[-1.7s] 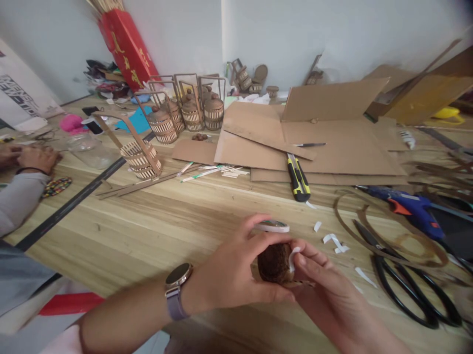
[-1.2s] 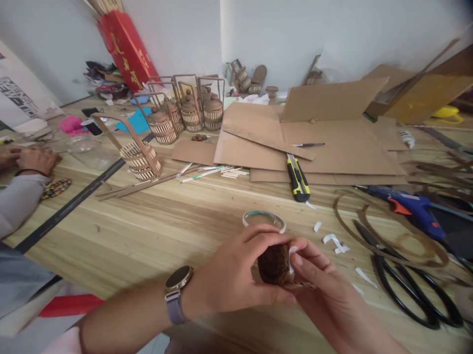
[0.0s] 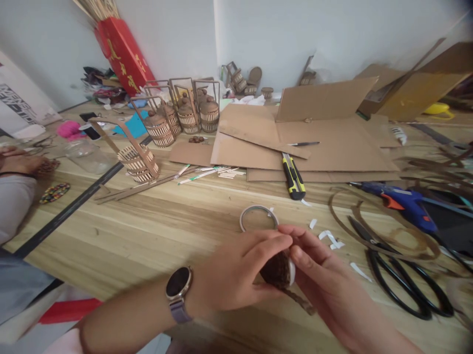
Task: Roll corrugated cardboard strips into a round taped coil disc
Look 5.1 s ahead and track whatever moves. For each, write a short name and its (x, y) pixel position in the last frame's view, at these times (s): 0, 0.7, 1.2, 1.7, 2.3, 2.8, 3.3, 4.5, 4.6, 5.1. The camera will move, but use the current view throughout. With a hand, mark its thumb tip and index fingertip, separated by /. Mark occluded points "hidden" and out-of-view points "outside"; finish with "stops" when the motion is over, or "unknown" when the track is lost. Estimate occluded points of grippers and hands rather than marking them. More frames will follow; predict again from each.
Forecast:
coiled corrugated cardboard disc: (277, 269) (264, 249) (260, 245) stops
white tape backing strip: (292, 270) (277, 249) hidden hidden hidden hidden hidden hidden hidden hidden
left hand: (291, 295)/(301, 244) (280, 279)/(282, 233) (269, 263)/(278, 230) (269, 264)/(275, 232) (268, 267)/(273, 232) (267, 266)/(272, 232) (266, 267)/(272, 233) (266, 265)/(273, 231) stops
right hand: (289, 246)/(280, 234) (282, 260)/(282, 237) (279, 254)/(277, 261) (274, 251)/(273, 259) (277, 250)/(273, 259) (277, 251)/(272, 259) (279, 253)/(272, 259) (280, 254)/(277, 265) (282, 255)/(280, 265) (279, 251)/(273, 259)

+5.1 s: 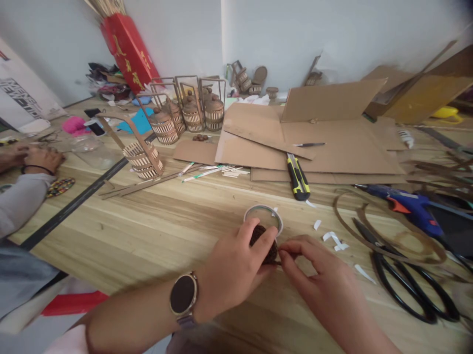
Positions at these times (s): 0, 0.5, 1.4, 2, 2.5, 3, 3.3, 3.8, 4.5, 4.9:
coiled corrugated cardboard disc: (264, 246) (266, 249) (271, 261) (267, 251) (267, 250) (273, 257) (276, 260) (279, 258) (291, 276) (289, 304)
left hand: (269, 262)/(275, 230) (272, 267)/(278, 233) (282, 291)/(280, 235) (286, 281)/(278, 227) (282, 274)/(275, 226) (285, 280)/(282, 232) (285, 279)/(287, 234) (300, 301)/(291, 233) (301, 285)/(312, 292) outside/(302, 319)
right hand: (284, 250)/(278, 258) (286, 253)/(284, 265) (337, 229)/(333, 224) (332, 235)/(327, 232) (303, 272)/(300, 267) (301, 258)/(295, 260) (299, 257)/(302, 266) (300, 250)/(304, 247) (286, 277)/(285, 278) (320, 311)/(287, 275)

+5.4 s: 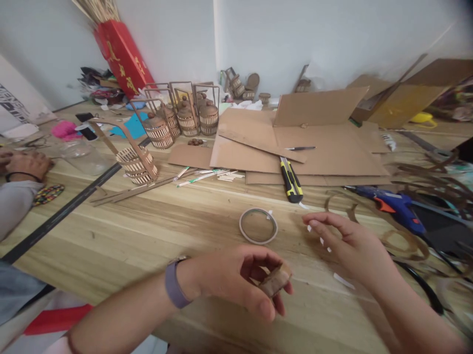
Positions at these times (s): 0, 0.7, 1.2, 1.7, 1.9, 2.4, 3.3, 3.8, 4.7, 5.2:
coiled corrugated cardboard disc: (275, 281) (274, 298) (273, 278) (270, 266) (271, 268) (263, 259) (261, 245) (203, 205) (146, 163) (99, 95)
yellow and black utility knife: (290, 180) (290, 180) (290, 180) (290, 180) (290, 180) (290, 180) (290, 180) (291, 179) (289, 227) (287, 275)
left hand: (276, 335)/(286, 281) outside/(292, 296) (280, 323)/(285, 276) (279, 308)/(279, 265) (282, 312)/(281, 265) (247, 233)/(287, 252) (277, 269)/(269, 235) (203, 219)/(206, 186) (157, 166)/(147, 151) (86, 66)/(101, 93)
right hand: (308, 221)/(301, 222) (283, 227)/(269, 224) (311, 221)/(302, 219) (305, 222)/(298, 222) (306, 225)/(299, 225) (299, 247)/(283, 242) (303, 222)/(295, 226) (286, 185)/(295, 184) unknown

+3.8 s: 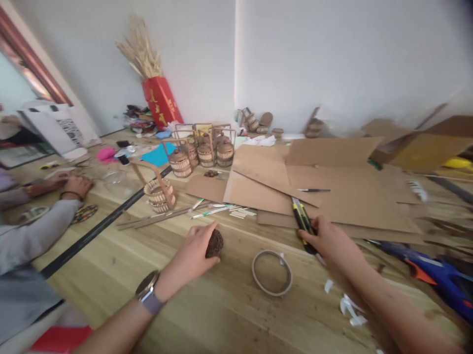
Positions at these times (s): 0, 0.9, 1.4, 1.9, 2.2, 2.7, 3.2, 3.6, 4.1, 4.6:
coiled corrugated cardboard disc: (214, 244) (165, 203) (141, 148) (168, 154) (189, 237) (161, 255) (132, 202) (197, 231) (207, 247) (206, 248)
yellow and black utility knife: (304, 225) (301, 286) (299, 350) stops
open woven basket with tall handle: (160, 195) (160, 195) (159, 195) (190, 215) (216, 263) (209, 262) (213, 255) (209, 266) stops
left hand: (213, 259)/(218, 224) (178, 208)/(171, 193) (140, 132)/(145, 146) (167, 128)/(189, 141) (207, 197)/(222, 205) (200, 224)/(218, 232) (156, 182)/(180, 177) (204, 254)/(212, 223) (210, 276)/(220, 240) (212, 270)/(221, 236)

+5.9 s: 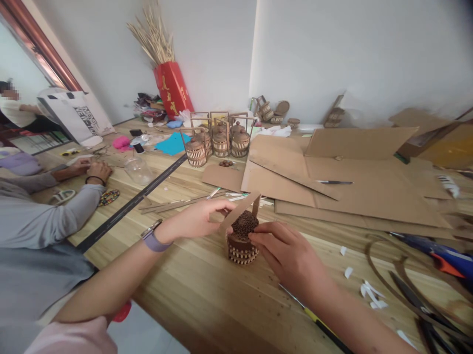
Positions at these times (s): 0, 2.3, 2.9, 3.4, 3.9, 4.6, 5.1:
coiled corrugated cardboard disc: (244, 227) (242, 307) (242, 307) (242, 307) (242, 307) (245, 303) hidden
yellow and black utility knife: (318, 321) (318, 321) (223, 234) (231, 234) (230, 231) (208, 208) (208, 208)
open woven basket with tall handle: (242, 246) (231, 217) (188, 170) (195, 170) stops
white tape roll: (293, 261) (293, 261) (293, 261) (294, 258) (283, 232) (260, 223) (260, 223)
left hand: (235, 231)/(242, 215) (216, 165)/(227, 175) (185, 124)/(186, 128) (211, 174)/(209, 163) (227, 233)/(242, 228) (244, 334)/(263, 295) (209, 279)/(228, 265)

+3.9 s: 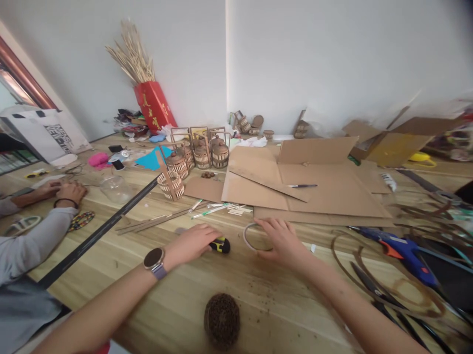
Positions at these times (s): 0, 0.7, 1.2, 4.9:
coiled corrugated cardboard disc: (222, 320) (225, 314) hidden (180, 262)
yellow and black utility knife: (211, 242) (190, 221) stops
white tape roll: (259, 237) (204, 196) stops
large flattened cardboard box: (305, 181) (305, 181) (305, 181) (316, 233)
black pen: (302, 186) (302, 186) (302, 186) (323, 242)
left hand: (208, 245)/(223, 237) (225, 347)/(244, 302) (190, 295)/(210, 277) (217, 311)/(229, 286)
right hand: (257, 250)/(251, 221) (325, 265)/(321, 254) (335, 240)/(330, 238) (337, 240)/(339, 244)

